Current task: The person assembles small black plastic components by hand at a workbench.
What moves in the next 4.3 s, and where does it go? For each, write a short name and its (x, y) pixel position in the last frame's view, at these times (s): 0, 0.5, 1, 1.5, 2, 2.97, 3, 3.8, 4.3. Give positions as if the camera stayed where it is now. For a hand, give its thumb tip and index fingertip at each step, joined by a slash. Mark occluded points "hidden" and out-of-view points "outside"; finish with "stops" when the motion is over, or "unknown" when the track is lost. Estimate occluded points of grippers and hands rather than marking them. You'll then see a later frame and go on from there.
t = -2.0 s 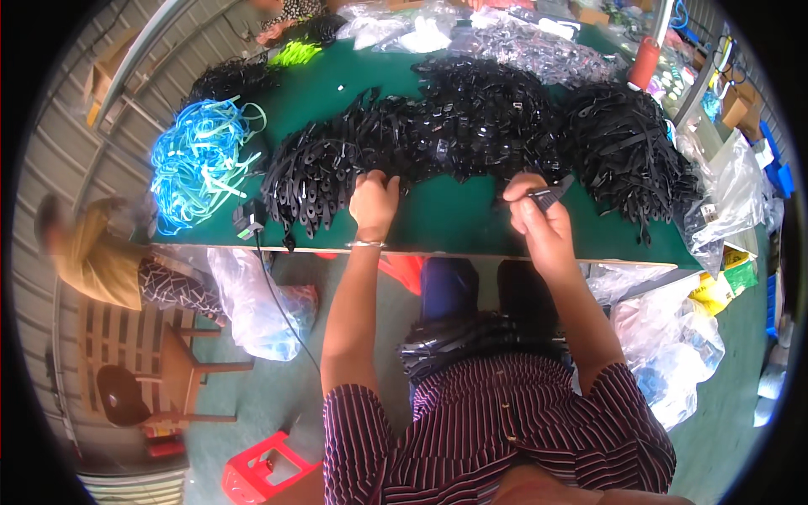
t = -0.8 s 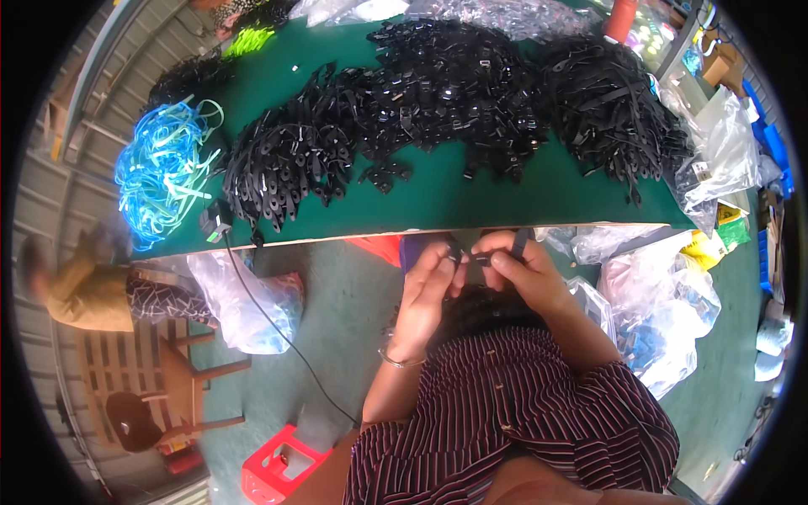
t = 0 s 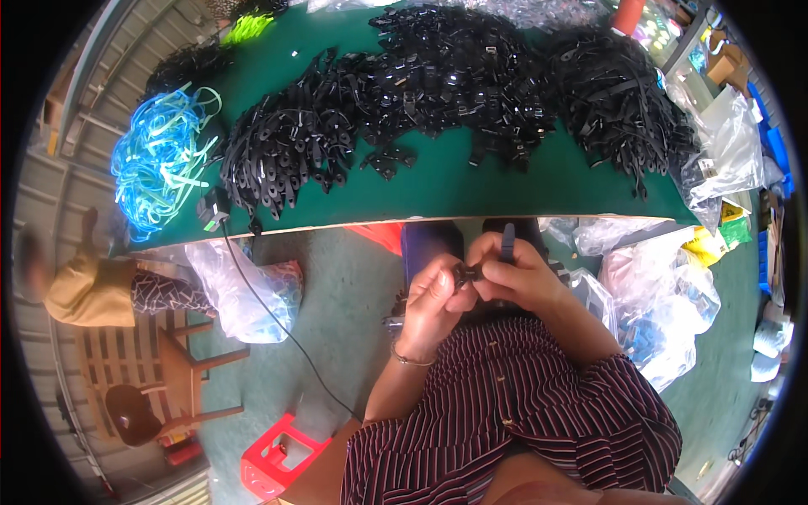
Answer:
black plastic strap: (506, 246) (478, 273) (503, 254) (511, 270) (529, 275) (489, 294) (487, 293) (494, 269) (491, 273)
small black plastic buckle: (462, 274) (463, 272) (464, 279) (468, 290) (464, 278) hidden hidden (471, 283) (468, 288)
left hand: (440, 271)/(463, 274) (463, 279)/(462, 274) (452, 277)/(460, 268) (451, 291)/(454, 294) (464, 288)/(451, 272) (469, 296)/(472, 300) (470, 295)/(473, 298) (461, 280)/(472, 285) (452, 288)/(469, 286)
right hand: (486, 266)/(473, 264) (479, 275)/(481, 272) (482, 270)/(472, 269) (474, 299)/(471, 281) (484, 272)/(482, 262) (476, 308)/(472, 290) (476, 308)/(472, 289) (483, 285)/(481, 265) (483, 289)/(479, 269)

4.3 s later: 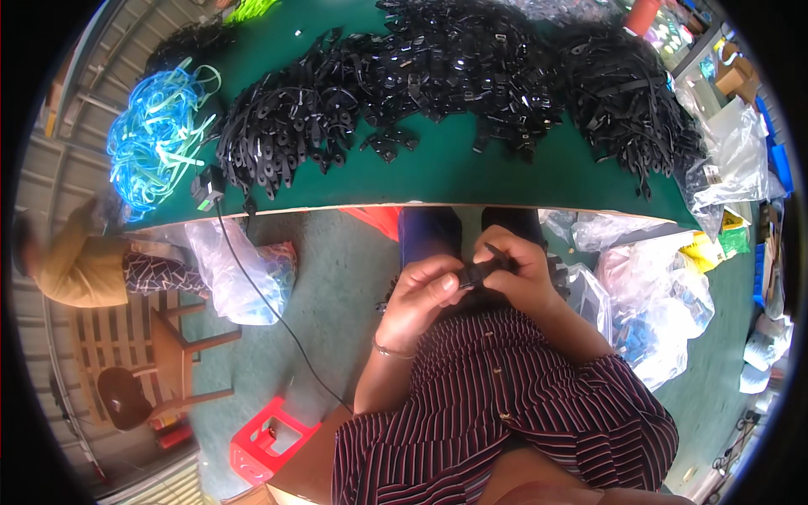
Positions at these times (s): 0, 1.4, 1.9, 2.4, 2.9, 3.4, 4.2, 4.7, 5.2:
black plastic strap: (491, 263) (465, 268) (473, 271) (467, 277) (483, 267) (477, 269) (475, 282) (484, 270) (480, 310)
small black plastic buckle: (467, 276) (436, 264) (440, 258) (454, 275) (463, 270) (462, 271) hidden hidden hidden
left hand: (451, 275)/(468, 275) (404, 246)/(424, 239) (454, 265)/(455, 262) (442, 278)/(456, 291) (457, 275)/(459, 275) (452, 275)/(459, 257) (453, 287)/(453, 282) (460, 283)/(449, 270) (466, 305)/(473, 307)
right hand: (482, 278)/(479, 258) (467, 280)/(464, 260) (471, 279)/(468, 269) (473, 271)/(467, 279) (475, 268)/(474, 270) (492, 262)/(485, 268) (464, 296)/(464, 272) (472, 279)/(477, 267) (482, 298)/(497, 313)

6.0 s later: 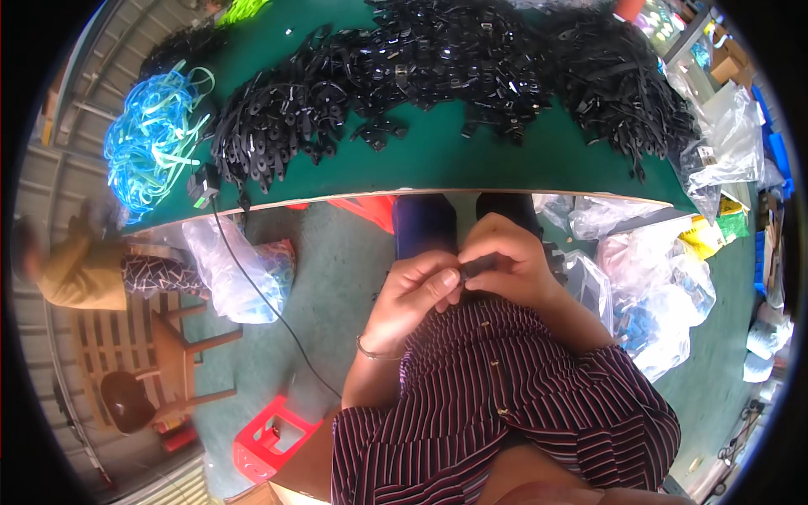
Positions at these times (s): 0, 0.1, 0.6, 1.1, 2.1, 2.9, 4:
left hand: (452, 270)/(463, 275) (448, 264)/(464, 267) (425, 307)/(431, 282) (396, 281)/(397, 265) (304, 111)/(293, 108) (267, 87)/(271, 88) (360, 63)/(369, 54)
right hand: (468, 284)/(465, 258) (471, 281)/(467, 255) (530, 279)/(529, 263) (680, 422)/(656, 429) (580, 309)/(565, 307) (629, 107)/(628, 94) (524, 131)/(498, 140)

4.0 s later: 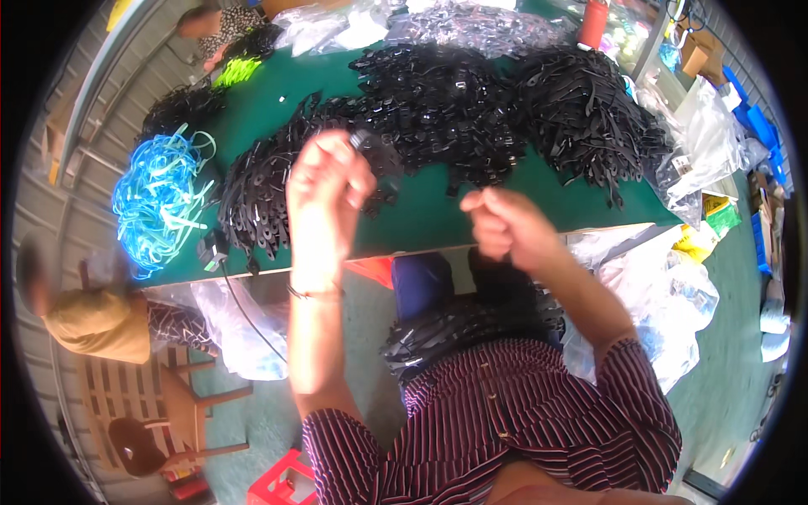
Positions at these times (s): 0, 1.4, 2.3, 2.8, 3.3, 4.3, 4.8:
black plastic strap: (477, 206) (508, 242) (499, 265) (493, 269) (495, 269) (503, 262) (483, 291)
small black plastic buckle: (361, 141) (421, 236) (478, 268) (464, 271) (463, 274) (458, 285) (451, 299)
left hand: (340, 156)/(347, 145) (418, 243)/(419, 231) (454, 250)/(477, 265) (444, 257)/(470, 265) (440, 259)/(466, 271) (449, 282)/(456, 276) (437, 298)/(440, 301)
right hand: (491, 192)/(469, 203) (515, 250)/(501, 257) (494, 273)/(490, 283) (486, 273)/(483, 282) (487, 275)/(483, 282) (477, 277)/(470, 272) (461, 307)/(457, 290)

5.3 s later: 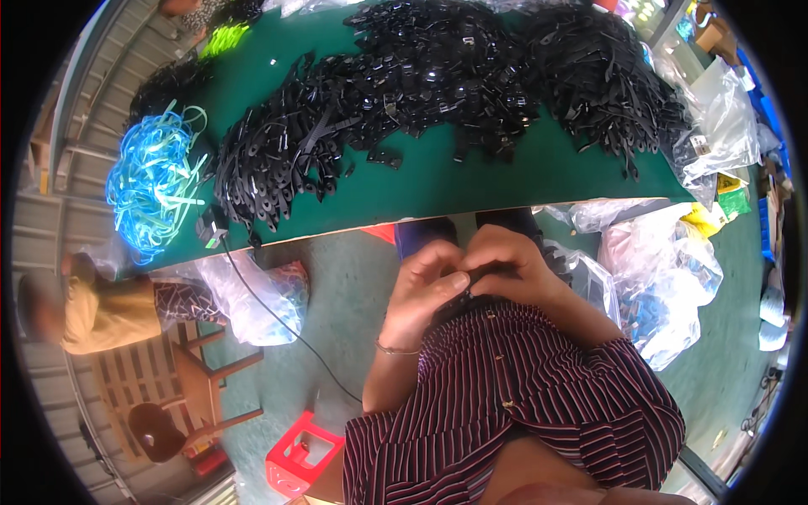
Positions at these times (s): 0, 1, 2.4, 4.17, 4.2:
black plastic strap: (490, 270) (475, 268) (450, 273) (469, 263) (466, 260)
small black plastic buckle: (468, 285) hidden (419, 262) (458, 264) (457, 264)
left hand: (464, 274)/(464, 268) (470, 273)/(469, 273) (402, 259)/(400, 242) (441, 260)/(459, 263) (443, 260)/(457, 263)
right hand: (475, 287)/(469, 266) (477, 266)/(481, 277) (468, 275)/(467, 270) (470, 259)/(467, 255) (469, 257)/(469, 251)

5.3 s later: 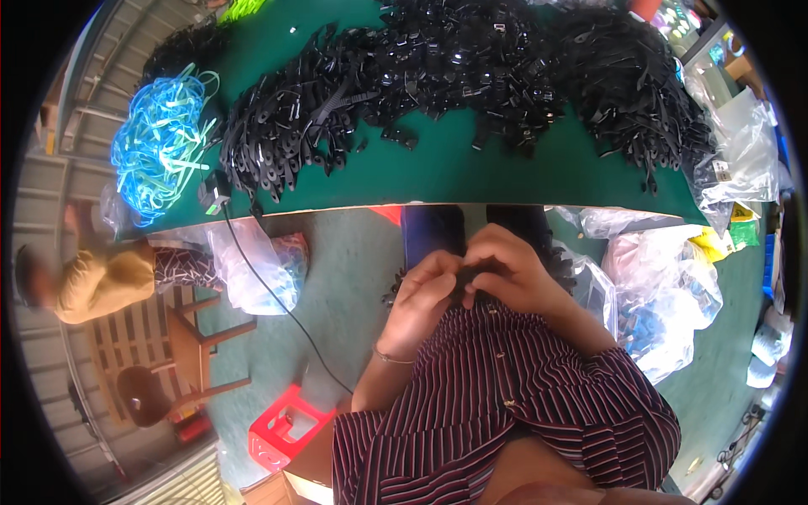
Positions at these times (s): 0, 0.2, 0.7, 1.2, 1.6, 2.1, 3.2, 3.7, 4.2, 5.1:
black plastic strap: (477, 273) (475, 276) (470, 279) (479, 274) (469, 277) (475, 302) (486, 284) (472, 289) hidden hidden
left hand: (449, 271)/(457, 272) (445, 282)/(453, 284) (447, 288)/(449, 288) (456, 279)/(459, 276) (476, 284)/(465, 274) (450, 299)/(469, 303) (453, 294)/(462, 286) (421, 317)/(421, 301) (406, 288)/(402, 276) (340, 106)/(329, 100)
right hand: (475, 278)/(471, 264) (476, 285)/(466, 271) (476, 283)/(469, 272) (475, 285)/(471, 267) (479, 271)/(490, 275) (498, 287)/(503, 303) (491, 297)/(487, 274) (531, 288)/(530, 275) (590, 105)/(588, 102) (610, 168)/(603, 158)

